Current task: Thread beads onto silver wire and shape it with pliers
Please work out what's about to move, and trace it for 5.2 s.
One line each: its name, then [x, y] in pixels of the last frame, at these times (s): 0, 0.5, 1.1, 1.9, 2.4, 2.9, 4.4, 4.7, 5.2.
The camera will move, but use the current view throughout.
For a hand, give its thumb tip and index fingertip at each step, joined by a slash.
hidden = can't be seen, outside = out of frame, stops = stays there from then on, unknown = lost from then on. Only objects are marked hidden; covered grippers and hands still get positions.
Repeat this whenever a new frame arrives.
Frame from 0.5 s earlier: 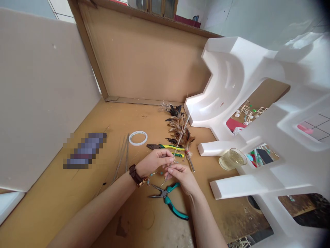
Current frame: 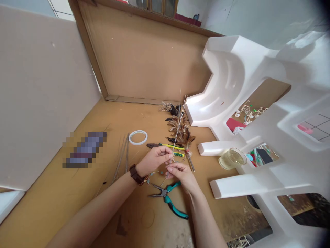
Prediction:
teal-handled needle-nose pliers: [168, 195] [168, 195] [167, 199] [197, 188] [193, 183] [191, 182] [190, 182] [191, 182] [178, 181]
small bundle of silver wires: [173, 154] [173, 156] [168, 149] [170, 153] [174, 161] [177, 166] [180, 173] [180, 173] [170, 175]
left hand: [174, 156]/[172, 157] [174, 154]/[173, 155] [170, 151]/[169, 153] [169, 157]/[167, 160] [174, 164]/[171, 166] [178, 170]/[174, 172] [181, 176]/[176, 179] [181, 175]/[178, 179] [170, 178]/[167, 181]
right hand: [168, 168]/[166, 168] [169, 169]/[167, 168] [173, 218]/[167, 185] [203, 208]/[191, 188] [199, 202]/[187, 186] [198, 201]/[186, 189] [198, 201]/[183, 188] [192, 195]/[188, 192] [178, 191]/[179, 192]

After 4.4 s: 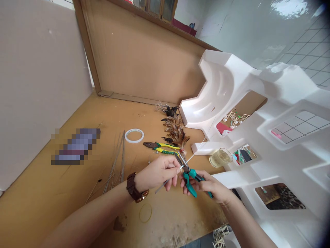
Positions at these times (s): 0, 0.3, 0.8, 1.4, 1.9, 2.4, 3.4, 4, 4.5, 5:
teal-handled needle-nose pliers: [189, 175] [190, 175] [176, 176] [172, 177] [171, 176] [174, 180] [173, 186] stops
small bundle of silver wires: [182, 167] [181, 167] [170, 170] [165, 172] [164, 173] [165, 166] [174, 158] [176, 159] [175, 162] [172, 163]
left hand: [183, 169]/[178, 172] [182, 168]/[179, 172] [170, 173]/[166, 176] [166, 174]/[163, 177] [167, 174]/[163, 177] [170, 166]/[167, 169] [177, 157]/[175, 161] [179, 160]/[178, 162] [177, 163]/[178, 165] [174, 165]/[172, 168]
right hand: [196, 190]/[183, 181] [191, 186]/[188, 184] [176, 185]/[177, 186] [172, 184]/[171, 185] [172, 184]/[172, 185] [177, 187]/[177, 187] [170, 193]/[172, 179] [171, 176]/[168, 178] [174, 166]/[172, 172] [170, 170]/[167, 174]

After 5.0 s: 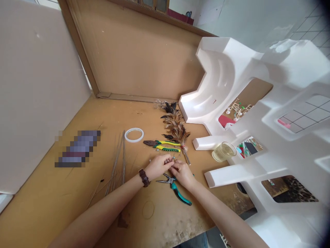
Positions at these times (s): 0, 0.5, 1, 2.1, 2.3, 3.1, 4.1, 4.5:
teal-handled needle-nose pliers: [173, 183] [173, 183] [173, 183] [175, 183] [180, 180] [190, 172] stops
small bundle of silver wires: [173, 161] [175, 160] [174, 159] [175, 156] [173, 156] [178, 165] [179, 168] [178, 169]
left hand: [174, 163]/[173, 166] [176, 162]/[174, 163] [175, 162]/[175, 164] [176, 162]/[176, 163] [174, 162]/[175, 163] [179, 169]/[179, 172] [180, 172]/[180, 176] [181, 173]/[180, 176]
right hand: [171, 167]/[168, 172] [170, 166]/[168, 169] [169, 174]/[164, 178] [183, 193]/[180, 182] [185, 194]/[179, 179] [196, 188]/[183, 173] [194, 186]/[190, 182] [194, 186]/[188, 181]

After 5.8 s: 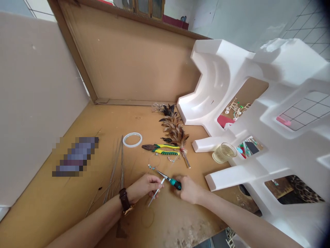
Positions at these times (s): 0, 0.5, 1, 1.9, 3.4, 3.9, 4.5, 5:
teal-handled needle-nose pliers: [173, 182] [174, 193] [175, 198] [179, 199] stops
small bundle of silver wires: [159, 188] [161, 169] [168, 171] [170, 165] [165, 167] [165, 172] [169, 171] [169, 166]
left hand: [165, 186]/[161, 191] [166, 167]/[165, 170] [173, 168]/[173, 170] [170, 167]/[173, 158] [168, 169]/[169, 172] [169, 169]/[168, 174] [170, 167]/[174, 170] [170, 167]/[173, 171]
right hand: [177, 190]/[177, 190] [180, 201]/[178, 198] [178, 205]/[178, 195] [166, 175]/[168, 181] [163, 179]/[160, 186] [165, 183]/[160, 187] [170, 180]/[165, 185] [168, 179]/[165, 176]

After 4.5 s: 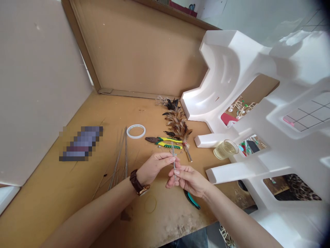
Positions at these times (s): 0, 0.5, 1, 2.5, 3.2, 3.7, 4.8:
teal-handled needle-nose pliers: [189, 194] [189, 194] [189, 194] [184, 183] [193, 175] [189, 169] [187, 169]
small bundle of silver wires: [174, 163] [174, 159] [171, 157] [170, 160] [168, 162] [171, 169] [171, 173]
left hand: [175, 159]/[179, 162] [175, 159]/[178, 163] [172, 160]/[173, 162] [173, 157]/[173, 158] [174, 158]/[173, 160] [178, 165]/[177, 168] [179, 168]/[177, 173]
right hand: [176, 171]/[170, 176] [173, 171]/[169, 167] [168, 163]/[167, 166] [181, 180]/[178, 172] [195, 187]/[189, 177] [194, 182]/[189, 175] [192, 182]/[189, 178]

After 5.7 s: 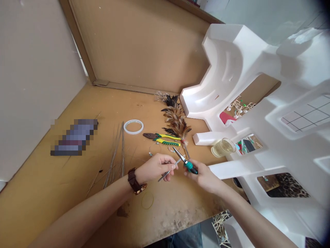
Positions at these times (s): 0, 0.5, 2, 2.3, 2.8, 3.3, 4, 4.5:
teal-handled needle-nose pliers: [189, 165] [189, 168] [185, 165] [185, 166] [189, 165] [190, 163] [196, 158] [196, 160]
small bundle of silver wires: [170, 170] [170, 169] [167, 162] [167, 162] [170, 162] [172, 161] [168, 157] [168, 155]
left hand: [179, 166]/[177, 170] [178, 165]/[176, 169] [175, 164]/[179, 164] [174, 165]/[178, 166] [175, 164]/[178, 168] [176, 161]/[178, 166] [172, 158]/[174, 159] [172, 157]/[172, 158]
right hand: [185, 174]/[185, 171] [186, 177]/[183, 173] [189, 172]/[186, 165] [188, 173]/[186, 165] [190, 170]/[189, 166] [190, 171]/[189, 168] [193, 165]/[194, 163] [193, 167]/[193, 165]

